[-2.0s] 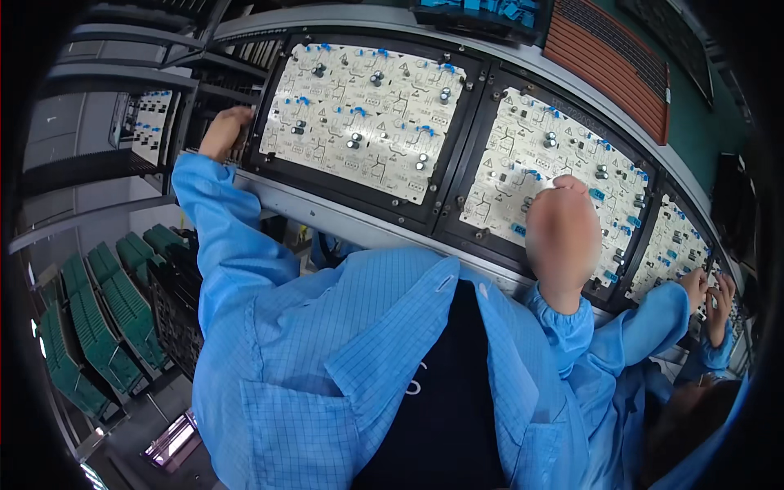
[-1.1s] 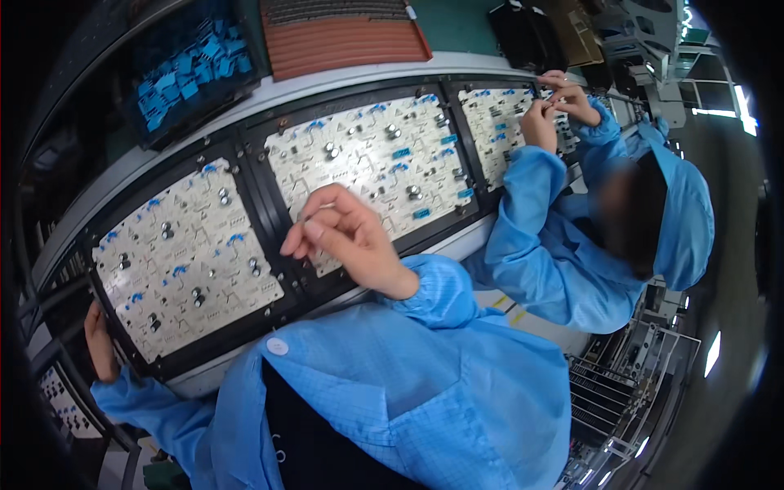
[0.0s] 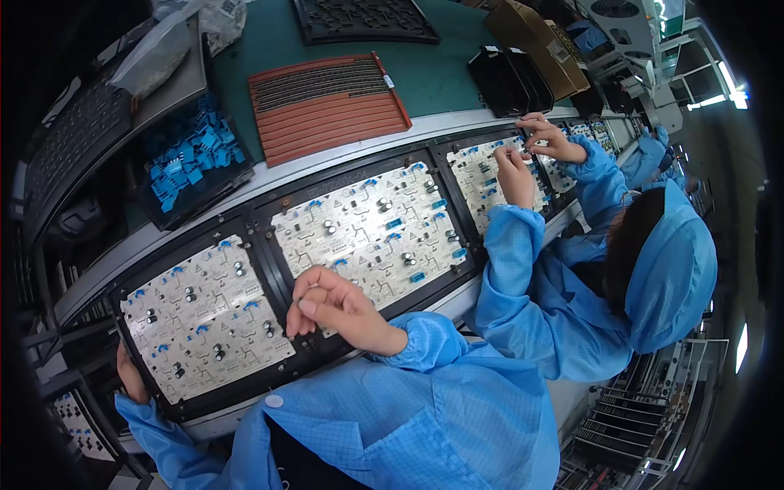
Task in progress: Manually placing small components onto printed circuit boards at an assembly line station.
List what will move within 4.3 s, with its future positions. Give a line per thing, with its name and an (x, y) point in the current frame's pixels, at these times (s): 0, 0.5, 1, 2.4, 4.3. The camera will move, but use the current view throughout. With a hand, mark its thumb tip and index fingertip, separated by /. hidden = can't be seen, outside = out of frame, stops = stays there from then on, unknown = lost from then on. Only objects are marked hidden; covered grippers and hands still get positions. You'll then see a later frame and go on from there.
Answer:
left hand: (126, 339)/(137, 324) (120, 335)/(121, 327) (105, 335)/(105, 326) (100, 327)/(101, 319) (104, 331)/(105, 325)
right hand: (305, 305)/(299, 299) (305, 282)/(298, 275) (304, 276)/(297, 269) (304, 262)/(298, 255) (306, 265)/(301, 257)

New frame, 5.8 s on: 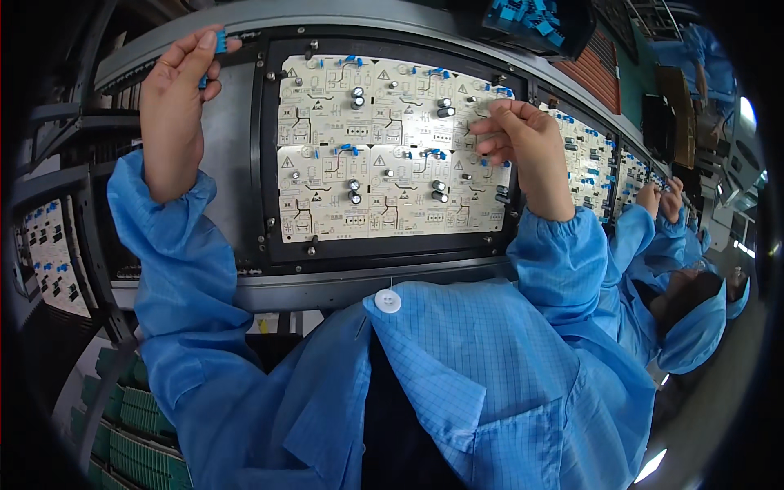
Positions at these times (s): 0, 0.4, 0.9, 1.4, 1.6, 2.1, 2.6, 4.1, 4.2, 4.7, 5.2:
blue terminal connector: (220, 42) hidden hidden hidden hidden hidden (228, 54) (201, 57) (201, 56) (200, 58) (510, 144)
blue terminal connector: (203, 82) (200, 82) (201, 86) hidden hidden hidden (208, 88) (184, 96) (184, 92) hidden hidden
left hand: (208, 38)/(220, 30) (215, 28)/(224, 26) (208, 49)/(219, 44) (245, 86)/(258, 72) (267, 94)/(278, 79) (273, 100)/(286, 81) (213, 42)/(229, 30) (188, 55)/(197, 48) (190, 53)/(196, 47) (191, 57)/(197, 43) (495, 142)/(493, 125)
right hand: (497, 106)/(488, 108) (497, 102)/(491, 109) (498, 100)/(494, 108) (499, 99)/(497, 109) (496, 98)/(494, 107) (496, 99)/(492, 110) (487, 102)/(486, 110) (576, 97)/(572, 95) (615, 79)/(617, 75) (603, 59)/(603, 53) (668, 206)/(675, 199)

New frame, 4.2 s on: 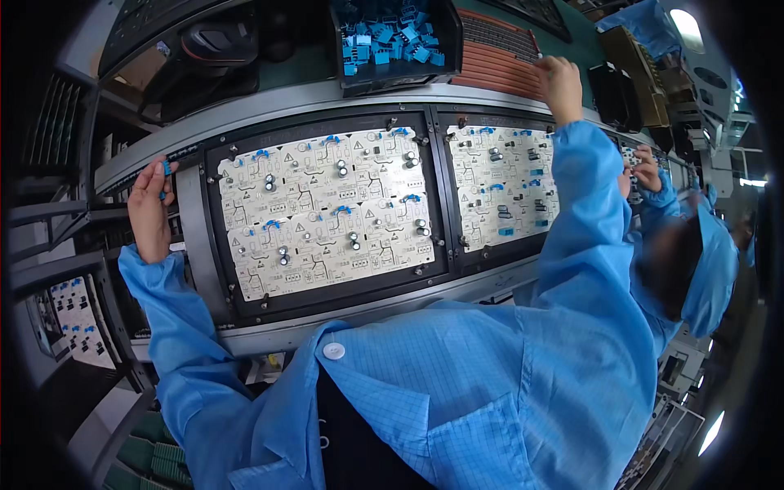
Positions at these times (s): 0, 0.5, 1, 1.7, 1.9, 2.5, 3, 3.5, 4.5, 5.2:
blue terminal connector: (167, 168) (164, 172) (401, 180) (417, 179) (415, 180) (404, 181) (412, 183) stops
blue terminal connector: (163, 195) hidden hidden hidden (373, 187) hidden hidden (275, 179) hidden hidden
small black component: hidden hidden (598, 180) (525, 228) (520, 229) (526, 233) (530, 216) (504, 227) (390, 219) (397, 213)
left hand: (159, 165)/(164, 158) (159, 171)/(162, 157) (392, 183)/(390, 168) (398, 185)/(404, 177) (398, 185)/(398, 176) (387, 187)/(376, 180) (399, 185)/(383, 178) (275, 173)/(287, 156) (190, 191)/(203, 164) (233, 169)/(247, 150)
right hand: (536, 65)/(537, 60) (522, 50)/(520, 44) (599, 176)/(602, 164) (522, 228)/(526, 222) (517, 230)/(520, 224) (519, 237)/(524, 227) (528, 220)/(527, 211) (507, 230)/(502, 221) (394, 217)/(399, 222) (405, 207)/(409, 217)

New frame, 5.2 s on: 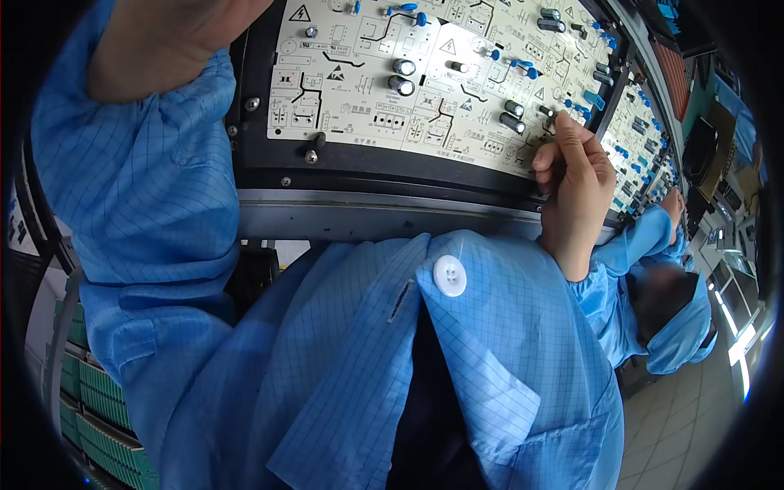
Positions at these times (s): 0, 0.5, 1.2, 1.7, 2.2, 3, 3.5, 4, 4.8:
blue terminal connector: hidden hidden hidden hidden hidden hidden outside hidden (584, 184)
small black component: (557, 116) (553, 112) (553, 113) (569, 123) (576, 126) (550, 123) (554, 113) stops
right hand: (569, 116)/(554, 125) (561, 113)/(552, 125) (560, 112)/(552, 125) (572, 127)/(572, 137) (574, 129)/(574, 138) (542, 135)/(553, 121) (692, 70)/(693, 68) (681, 69)/(682, 64) (656, 232)/(662, 229)

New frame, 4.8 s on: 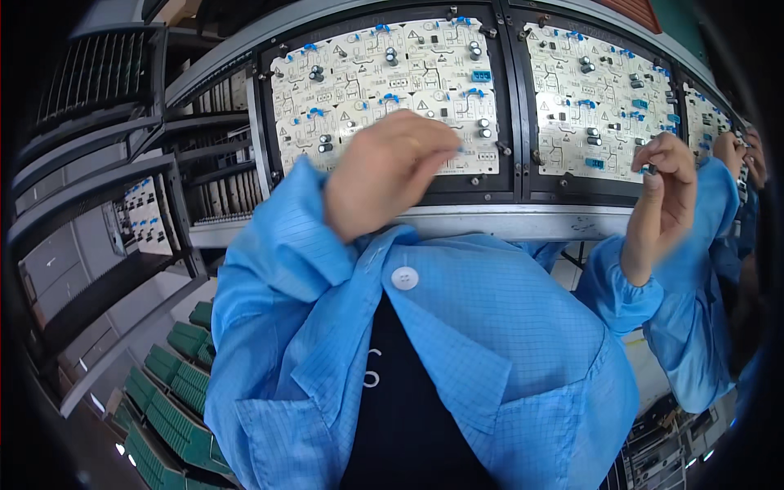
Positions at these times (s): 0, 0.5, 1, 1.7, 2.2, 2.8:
blue terminal connector: (462, 151) (496, 153) (490, 161) stops
small black component: (652, 170) (613, 192) (603, 199) (614, 209) (603, 196) (596, 174)
left hand: (448, 153)/(454, 144) (475, 168)/(485, 159) (479, 161)/(471, 151) (459, 158)/(454, 169) outside outside
right hand: (651, 166)/(654, 156) (609, 192)/(612, 182) (599, 199)/(605, 191) (609, 208)/(616, 202) (601, 197)/(607, 192) (599, 179)/(601, 171)

